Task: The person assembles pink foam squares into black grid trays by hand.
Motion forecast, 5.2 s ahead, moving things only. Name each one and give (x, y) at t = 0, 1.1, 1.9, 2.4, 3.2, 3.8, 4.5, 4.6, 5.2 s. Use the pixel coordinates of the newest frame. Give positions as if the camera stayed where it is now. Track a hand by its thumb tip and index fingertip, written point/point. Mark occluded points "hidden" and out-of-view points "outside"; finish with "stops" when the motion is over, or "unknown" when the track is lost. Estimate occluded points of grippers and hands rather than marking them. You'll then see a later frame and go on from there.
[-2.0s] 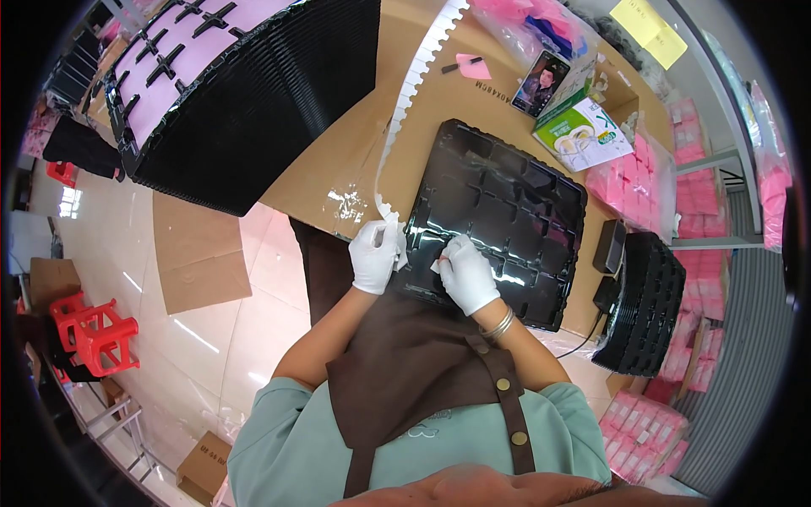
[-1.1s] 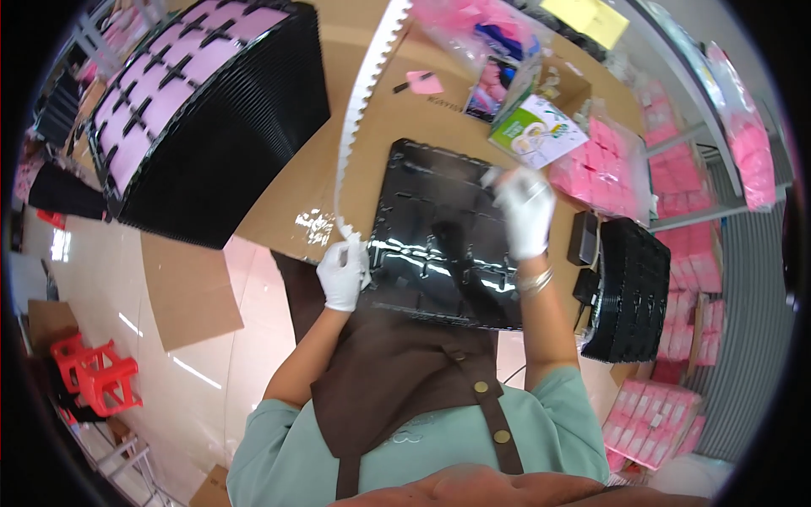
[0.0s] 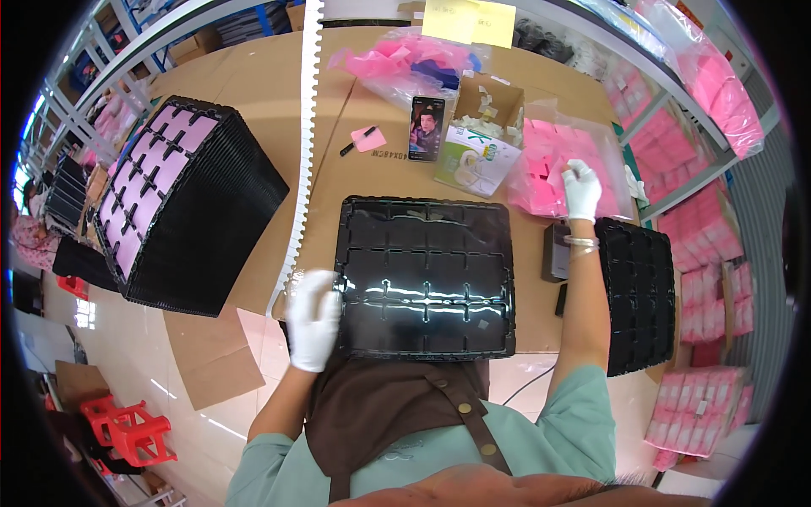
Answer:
pink foam sheet of linked squares: (555, 165) (428, 262) (418, 276) (420, 297) (429, 278) stops
left hand: (335, 298)/(331, 283) (373, 265)/(367, 243) (358, 263)/(353, 242) (359, 311)/(333, 272) (393, 223)/(383, 198) (375, 358)/(364, 318) (355, 347)/(341, 316) (357, 352)/(342, 320) (357, 344)/(345, 318)
right hand: (562, 173)/(566, 166) (492, 295)/(492, 286) (493, 319)/(494, 298) (495, 326)/(496, 307) (492, 328)/(492, 311) (493, 333)/(493, 320) (495, 330)/(492, 329) (493, 329)/(491, 328) (489, 322)/(484, 314)

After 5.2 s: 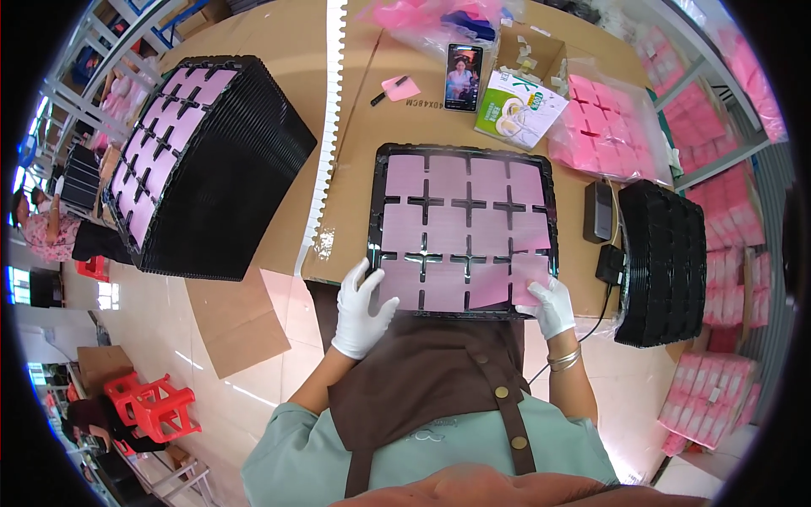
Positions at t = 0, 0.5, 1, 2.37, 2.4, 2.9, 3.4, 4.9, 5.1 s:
black plastic grid tray: (465, 228) (465, 228) (465, 228) (465, 228) (465, 228) (465, 228) (465, 228) (465, 230) (403, 183)
pink foam sheet of linked squares: (466, 231) (466, 225) (468, 229) (465, 230) (465, 230) (465, 229) (465, 229) (467, 229) (407, 181)
left hand: (394, 303)/(382, 275) (403, 279)/(429, 285) (432, 299)/(451, 303) (389, 290)/(374, 269) (390, 292)/(375, 270) (347, 267)/(335, 251) (429, 196)/(408, 167) (381, 297)/(366, 279) (287, 303)/(269, 279)
right hand: (532, 282)/(526, 273) (544, 272)/(534, 256) (550, 274)/(538, 256) (538, 290)/(543, 277) (539, 290)/(543, 276) (573, 269)/(572, 266) (525, 166)/(522, 161) (578, 271)/(575, 277) (593, 269)/(572, 251)

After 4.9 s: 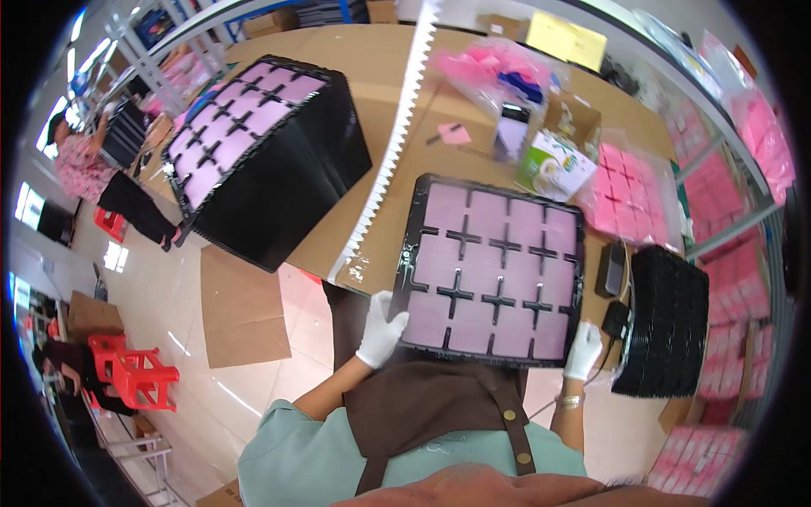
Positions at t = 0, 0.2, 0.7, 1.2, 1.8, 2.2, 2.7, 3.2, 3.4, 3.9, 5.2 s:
white notched strip of adhesive tabs: (398, 137) (398, 137) (398, 137) (398, 137) (398, 135) (389, 140) (384, 138) (389, 141) (384, 140) (405, 140) (417, 144)
black plastic grid tray: (492, 270) (451, 214) (231, 126) (240, 119) stops
pink foam sheet of linked squares: (493, 270) (454, 214) (231, 126) (240, 119) stops
small white adhesive tab: hidden hidden hidden hidden hidden hidden (414, 254) (452, 201) (447, 217) stops
small white adhesive tab: hidden hidden hidden hidden hidden hidden hidden hidden hidden (417, 274) (428, 308)
left hand: (406, 315)/(395, 296) (329, 294)/(315, 270) (169, 207)/(168, 201) (190, 207)/(170, 203) (377, 230)/(372, 235) (381, 236)/(387, 244) (367, 239)/(376, 238) (371, 245)/(378, 244) (377, 245)/(385, 245) (401, 247)/(408, 252) (402, 246)/(412, 250)
right hand: (586, 322)/(582, 328) (601, 313)/(584, 298) (494, 320)/(494, 314) (493, 319)/(491, 313) (467, 313)/(465, 308) (400, 284)/(401, 282) (422, 258)/(426, 257) (446, 221)/(453, 209) (406, 266)/(412, 260) (421, 278)/(424, 277) (429, 282)/(434, 278)

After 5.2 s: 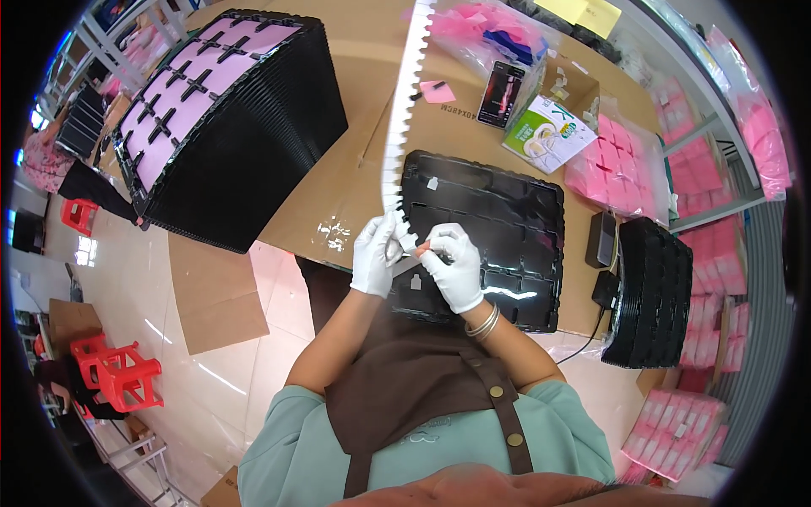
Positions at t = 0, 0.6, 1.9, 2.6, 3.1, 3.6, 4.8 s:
white notched strip of adhesive tabs: (402, 101) (387, 102) (407, 108) (405, 110) (406, 111) (384, 104) (400, 104)
left hand: (387, 216)/(397, 219) (395, 217)/(405, 221) (397, 230)/(399, 236) (391, 232)/(393, 238) (391, 232)/(394, 238) (345, 205)/(355, 208) (335, 206)/(351, 205)
right hand: (419, 255)/(425, 251) (542, 206)/(549, 199) (539, 287)/(542, 289) (532, 296)/(540, 293) (538, 301)/(542, 301) (547, 207)/(547, 204) (543, 207)/(546, 208)

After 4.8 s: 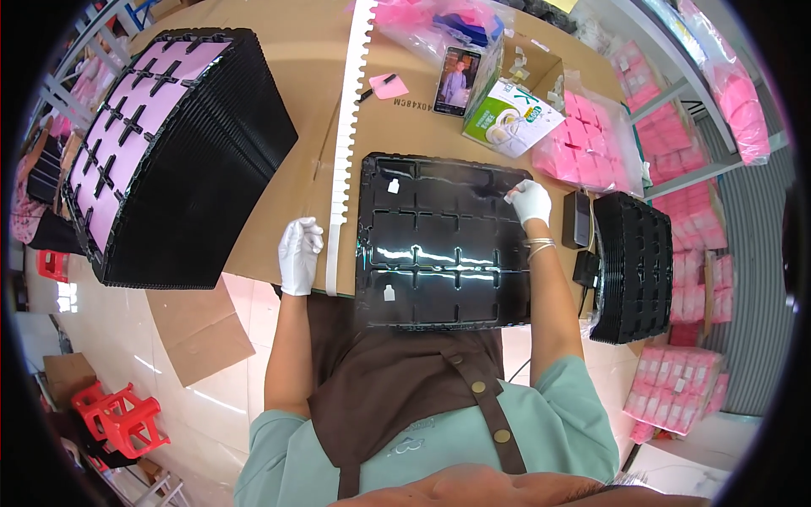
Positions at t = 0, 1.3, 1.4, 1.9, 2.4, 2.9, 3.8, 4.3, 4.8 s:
pink foam sheet of linked squares: (584, 141) (584, 141) (584, 141) (584, 141) (584, 141) (584, 141) (584, 141) (583, 140) (600, 137)
right hand: (513, 193)/(516, 194) (400, 181)/(404, 178) (402, 179)/(407, 178) (419, 237)/(416, 239) (399, 292)/(401, 289) (393, 303)/(398, 301) (572, 105)/(572, 96) (555, 158)/(557, 155) (618, 127)/(618, 121)

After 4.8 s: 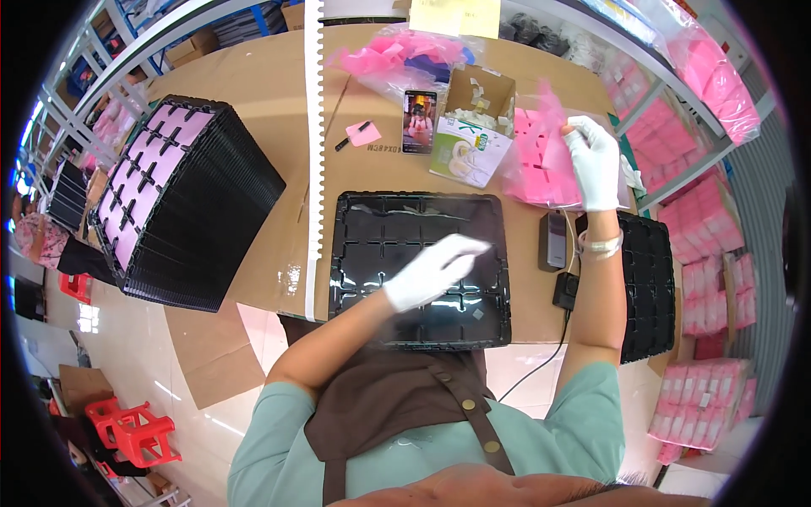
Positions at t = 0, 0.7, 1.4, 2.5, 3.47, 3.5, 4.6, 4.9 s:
black plastic grid tray: (421, 267) (421, 267) (421, 267) (421, 267) (421, 267) (421, 267) (178, 165) (152, 167)
pink foam sheet of linked squares: (547, 150) (431, 249) (423, 274) (425, 267) (425, 267) (425, 267) (177, 165) (152, 167)
left hand: (465, 250)/(480, 242) (374, 242)/(364, 217) (353, 296)/(323, 260) (396, 240)/(379, 214) (379, 353)/(376, 317) (378, 354)/(377, 320) (124, 285)/(114, 267) (114, 253)/(116, 255)
right hand: (565, 135)/(564, 130) (495, 276)/(495, 261) (494, 308)/(502, 291) (471, 210)/(468, 205) (483, 310)/(482, 311) (481, 313)/(481, 315) (498, 279)/(494, 276) (470, 289)/(470, 281)

